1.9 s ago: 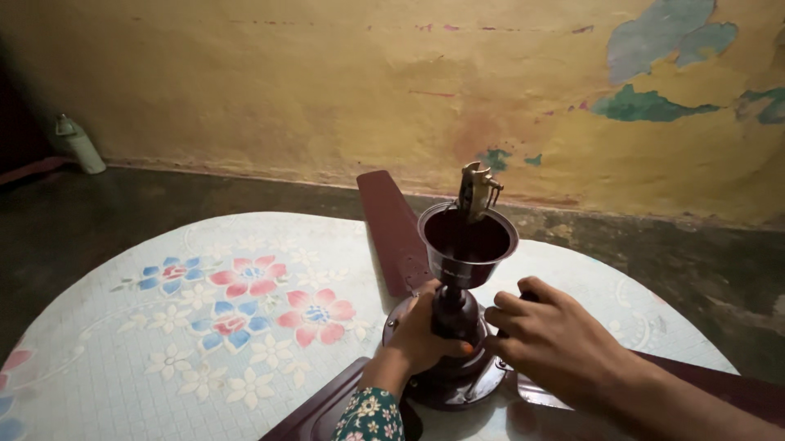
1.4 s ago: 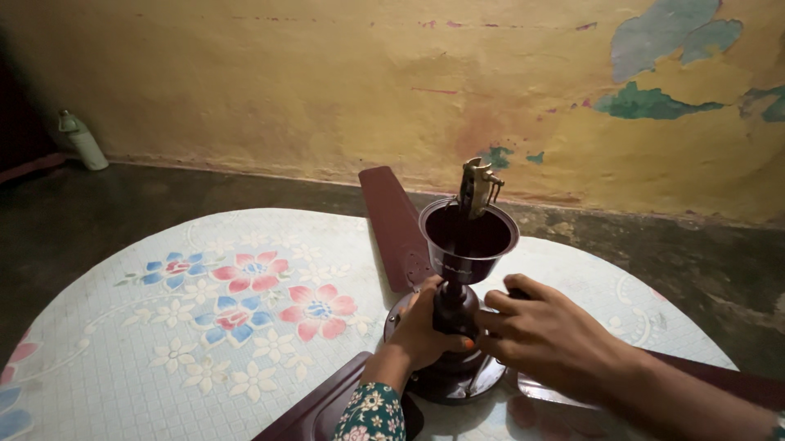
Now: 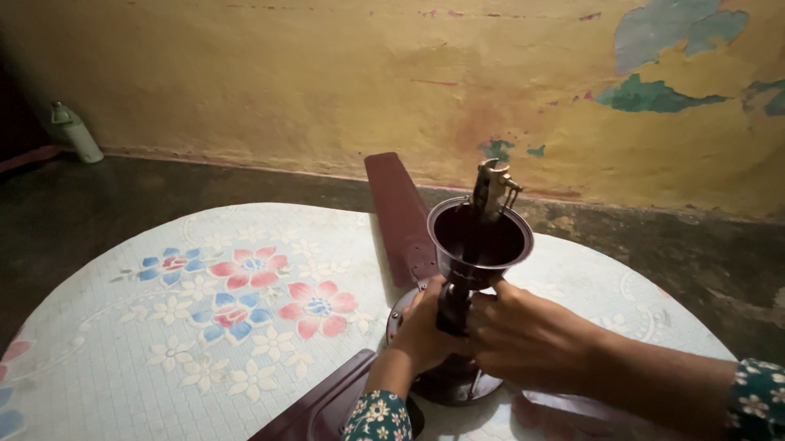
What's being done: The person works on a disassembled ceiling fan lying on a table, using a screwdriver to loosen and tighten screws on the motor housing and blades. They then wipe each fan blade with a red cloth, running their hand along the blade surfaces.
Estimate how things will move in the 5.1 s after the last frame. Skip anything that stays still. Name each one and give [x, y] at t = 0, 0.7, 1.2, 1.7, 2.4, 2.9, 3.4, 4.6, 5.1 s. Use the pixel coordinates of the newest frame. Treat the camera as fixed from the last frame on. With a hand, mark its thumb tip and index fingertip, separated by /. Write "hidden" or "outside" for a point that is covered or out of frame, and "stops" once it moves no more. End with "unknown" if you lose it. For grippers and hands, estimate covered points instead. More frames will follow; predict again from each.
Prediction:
black-handled screwdriver: hidden hidden hidden hidden hidden [535, 334] [540, 326] [533, 345] [547, 348]
left hand: [473, 349]/[454, 291] [469, 343]/[455, 283] [478, 334]/[462, 282] [478, 344]/[457, 273] [478, 351]/[461, 284] [480, 345]/[455, 284] [470, 345]/[463, 277] [479, 353]/[464, 290] [478, 351]/[456, 300]
right hand: [506, 356]/[527, 351] [501, 364]/[521, 371] [497, 363]/[502, 363] [524, 343]/[525, 336] [525, 369]/[540, 364] [553, 354]/[548, 341] [569, 331]/[553, 323] [570, 353]/[567, 336] [578, 353]/[582, 346]

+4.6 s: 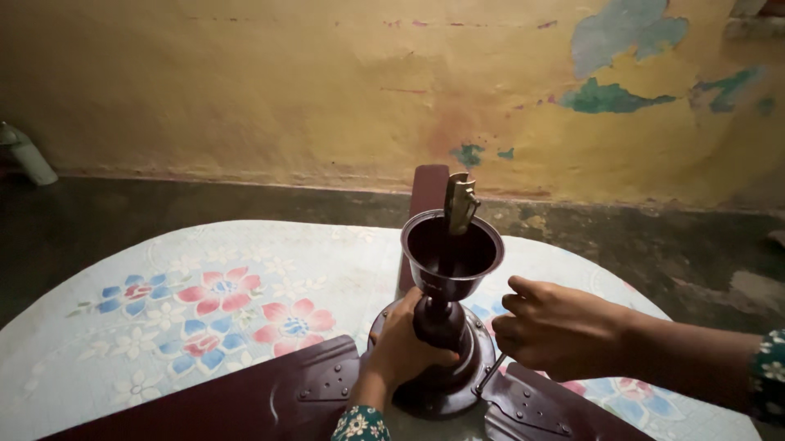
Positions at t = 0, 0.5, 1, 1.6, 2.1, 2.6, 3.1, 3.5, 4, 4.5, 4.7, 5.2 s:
maroon three-blade ceiling fan: [438, 344] [435, 346] [431, 348] [431, 346] [432, 346] [434, 347] [433, 349] [431, 349] [430, 345] [427, 338] stops
black-handled screwdriver: [507, 348] [519, 349] [533, 316] [518, 317] [511, 320] [498, 324] [502, 348] [498, 343] [561, 366] outside stops
left hand: [456, 359]/[439, 298] [456, 356]/[432, 308] [450, 358]/[435, 300] [451, 358]/[435, 299] [452, 359]/[439, 301] [451, 356]/[435, 303] [452, 364]/[433, 308] [454, 364]/[431, 304] [463, 354]/[434, 283] [408, 368]/[382, 297] [329, 391]/[314, 364] outside
right hand: [541, 352]/[538, 337] [549, 352]/[552, 345] [554, 302]/[536, 307] [537, 317]/[521, 315] [529, 324]/[523, 318] [511, 321]/[520, 319] [528, 343]/[535, 336] [525, 340]/[529, 331] [571, 374]/[560, 354] outside outside outside/[531, 428]

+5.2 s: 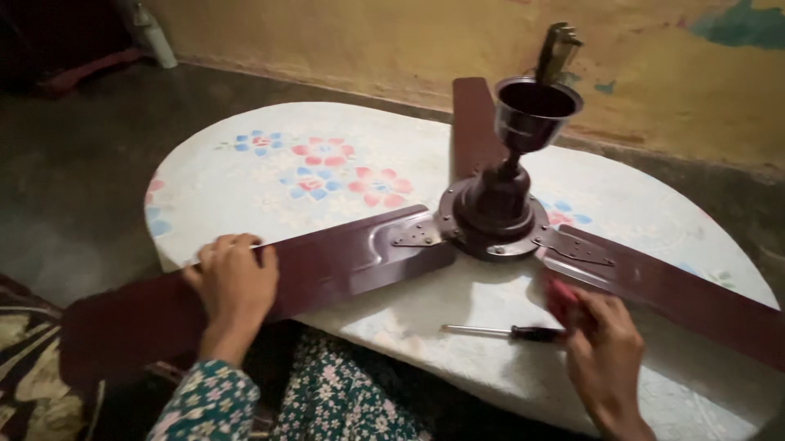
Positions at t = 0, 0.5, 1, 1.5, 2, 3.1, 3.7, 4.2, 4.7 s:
maroon three-blade ceiling fan: [495, 208] [496, 205] [469, 207] [450, 214] [441, 209] [441, 210] [434, 214] [425, 216] [427, 215]
red cloth: [565, 304] [350, 248] [112, 311] [196, 267] [81, 344] [79, 370] [95, 378] [94, 357] [87, 356]
left hand: [270, 249]/[258, 243] [111, 304]/[113, 313] [81, 314]/[132, 306] [55, 320]/[122, 288] outside/[113, 302] outside/[117, 322] outside/[134, 333] outside/[123, 329] outside/[125, 331]
right hand: [576, 324]/[574, 290] [366, 254]/[369, 234] [113, 351]/[95, 303] [199, 280]/[223, 238] [91, 325]/[82, 279] [100, 392]/[78, 346] [111, 411]/[98, 361] [96, 381]/[93, 331] [87, 356]/[73, 315]

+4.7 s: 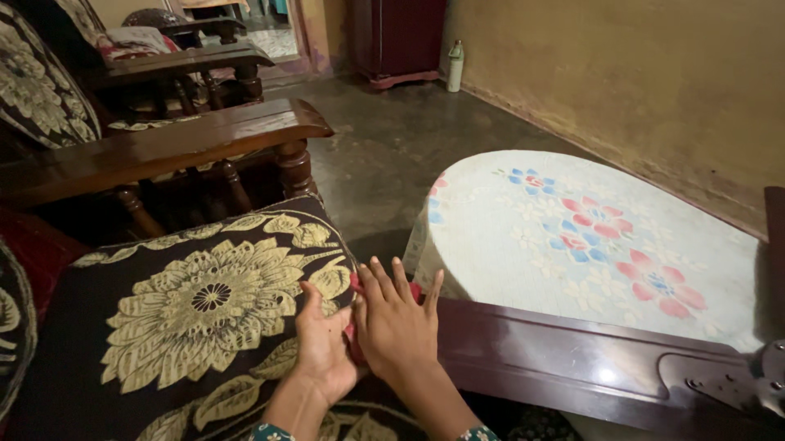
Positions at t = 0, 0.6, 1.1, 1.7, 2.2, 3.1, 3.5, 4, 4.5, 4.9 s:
maroon three-blade ceiling fan: [778, 382] outside outside outside outside outside outside outside outside outside
red cloth: [380, 306] [386, 317] [389, 343] [388, 317] [393, 319] [387, 334] [403, 321] [629, 351] [423, 328] [558, 336]
left hand: [300, 283]/[382, 293] [303, 289]/[376, 305] [297, 284]/[376, 302] [299, 285]/[380, 300] [302, 290]/[376, 296] [296, 296]/[372, 307] [357, 298]/[382, 306] [365, 289]/[379, 297] [361, 296]/[378, 307] [365, 284]/[368, 293]
right hand: [361, 299]/[366, 263] [365, 314]/[366, 279] [361, 368]/[348, 328] [360, 338]/[356, 299] [367, 299]/[366, 262] [368, 308]/[370, 275] [382, 339]/[378, 301] [611, 334]/[635, 308] [391, 345]/[392, 304] [527, 343]/[541, 293]

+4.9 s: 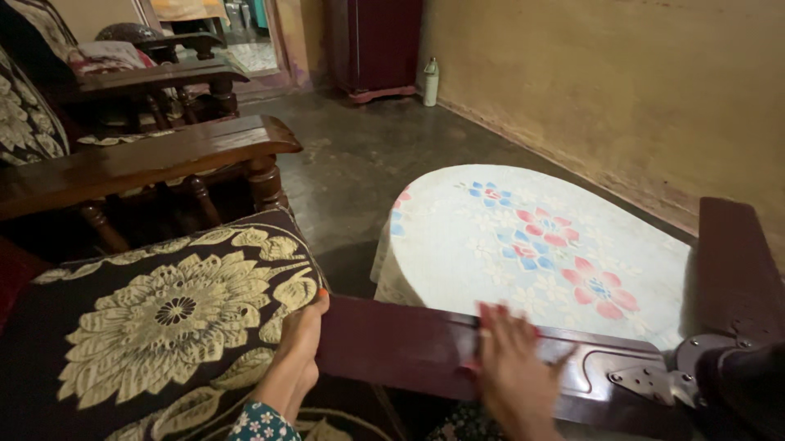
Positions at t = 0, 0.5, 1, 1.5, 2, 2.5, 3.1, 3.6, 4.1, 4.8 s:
maroon three-blade ceiling fan: [751, 386] [743, 384] [739, 381] [731, 382] [735, 385] [730, 383] [749, 390] [771, 398] [778, 405] [784, 417]
red cloth: [500, 338] [424, 328] [476, 333] [440, 324] [446, 332] [504, 339] [454, 341] [602, 376] [601, 378] [610, 371]
left hand: [324, 295]/[330, 303] [321, 300]/[323, 316] [321, 294]/[325, 299] [321, 295]/[318, 306] [321, 291]/[328, 300] [320, 292]/[318, 305] [318, 290]/[319, 303] [382, 281]/[366, 279] [483, 319]/[470, 351] [477, 332]/[466, 369]
right hand: [473, 345]/[486, 299] [389, 333]/[402, 302] [444, 341]/[462, 290] [409, 326]/[425, 292] [423, 355]/[431, 306] [479, 341]/[494, 315] [426, 373]/[436, 320] [583, 371]/[602, 343] [570, 370]/[593, 345] [599, 359]/[622, 340]

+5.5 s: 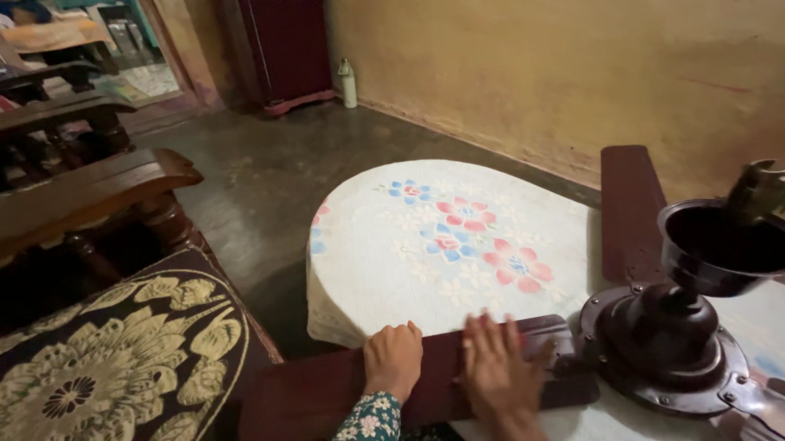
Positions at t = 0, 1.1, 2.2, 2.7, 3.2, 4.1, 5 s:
red cloth: [494, 347] [557, 340] [464, 377] [560, 336] [468, 367] [466, 371] [469, 365]
right hand: [468, 343]/[475, 310] [526, 324]/[571, 299] [417, 356]/[434, 314] [539, 326]/[561, 299] [425, 355]/[431, 315] [428, 363]/[432, 321] [512, 344]/[474, 309]

